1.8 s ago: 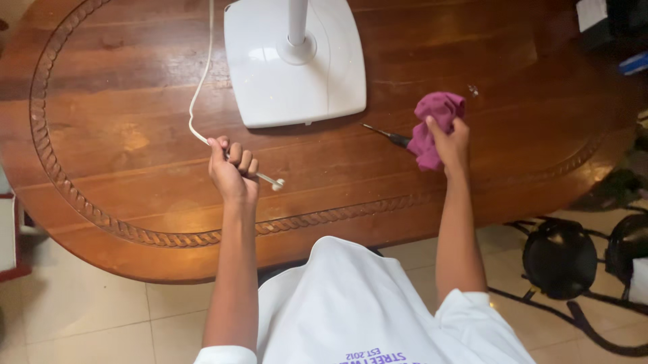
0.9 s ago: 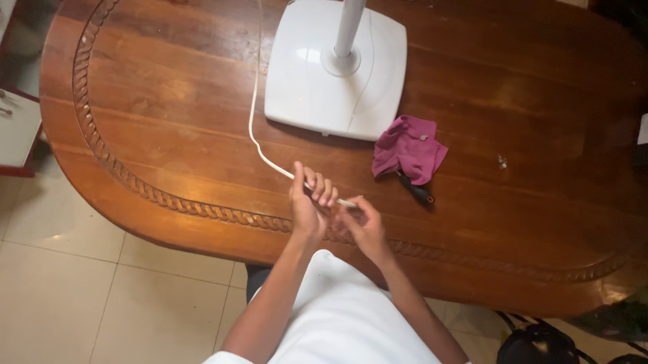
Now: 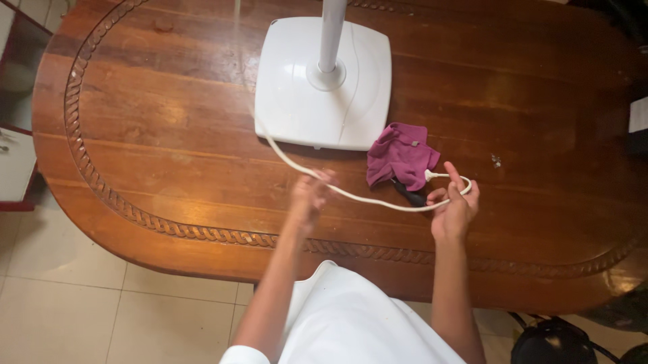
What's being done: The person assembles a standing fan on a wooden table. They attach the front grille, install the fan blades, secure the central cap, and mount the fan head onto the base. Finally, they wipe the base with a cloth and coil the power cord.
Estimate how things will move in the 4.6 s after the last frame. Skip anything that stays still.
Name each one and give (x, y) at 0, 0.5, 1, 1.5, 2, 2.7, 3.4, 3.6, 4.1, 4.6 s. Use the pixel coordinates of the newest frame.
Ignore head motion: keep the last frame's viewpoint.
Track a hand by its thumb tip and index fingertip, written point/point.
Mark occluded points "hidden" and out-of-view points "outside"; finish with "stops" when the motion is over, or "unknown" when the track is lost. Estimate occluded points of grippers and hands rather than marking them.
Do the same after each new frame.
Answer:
white power cord with plug: (322, 180) (305, 194) (343, 149) (368, 52) (351, 61) (331, 102) (337, 77) (320, 63) (324, 43) (311, 18)
left hand: (326, 177)/(324, 175) (276, 142)/(282, 142) (306, 105)/(310, 118) (317, 22)/(312, 10) (315, 31)/(319, 36) (352, 126)/(351, 122) (406, 45)/(391, 27) (358, 55)/(360, 51) (345, 70)/(312, 55) (352, 68)/(315, 50)
right hand: (459, 183)/(477, 175) (498, 189)/(499, 181) (522, 144)/(526, 137) outside (389, 2)/outside (372, 111)/(367, 113) (392, 102)/(391, 100) (397, 79)/(401, 72) (353, 20)/(351, 14) (364, 24)/(360, 20)

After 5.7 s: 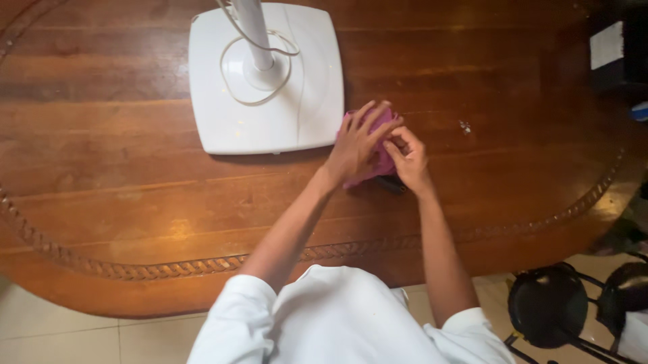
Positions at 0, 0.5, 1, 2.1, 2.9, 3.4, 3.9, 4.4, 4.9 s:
pink cloth: (377, 145) (364, 178) (158, 271) (238, 258) (237, 248) (237, 253) (238, 243) (251, 234) (268, 239)
left hand: (378, 153)/(388, 124) (276, 130)/(262, 107) (45, 175)/(31, 168) (180, 220)/(182, 216) (225, 282)/(232, 260) (192, 262)/(191, 255) (192, 207)/(191, 209) (262, 246)/(267, 228) (280, 244)/(281, 228)
right hand: (385, 143)/(386, 138) (427, 149)/(415, 140) (373, 182)/(381, 174) (325, 219)/(328, 214) (262, 277)/(256, 256) (328, 261)/(327, 252) (311, 205)/(323, 195) (273, 225)/(273, 216) (300, 221)/(309, 207)

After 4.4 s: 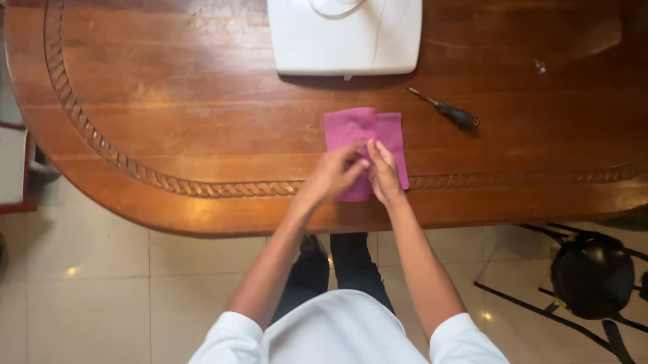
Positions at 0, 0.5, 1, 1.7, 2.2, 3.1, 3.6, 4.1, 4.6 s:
pink cloth: (364, 142) (376, 151) (380, 150) (380, 150) (375, 152) (311, 195) (211, 188) (184, 92) (185, 69)
left hand: (364, 163)/(367, 146) (373, 169)/(373, 152) (372, 166)/(375, 144) (332, 167)/(350, 148) (341, 166)/(349, 150) (301, 187)/(295, 178) (208, 200)/(206, 187) (188, 94)/(167, 67) (221, 98)/(209, 67)
right hand: (366, 147)/(361, 142) (404, 137)/(416, 121) (492, 266)/(494, 253) (521, 198)/(508, 190) (386, 184)/(392, 158) (328, 174)/(324, 170) (228, 171)/(230, 167) (243, 81)/(250, 71) (255, 176)/(256, 171)

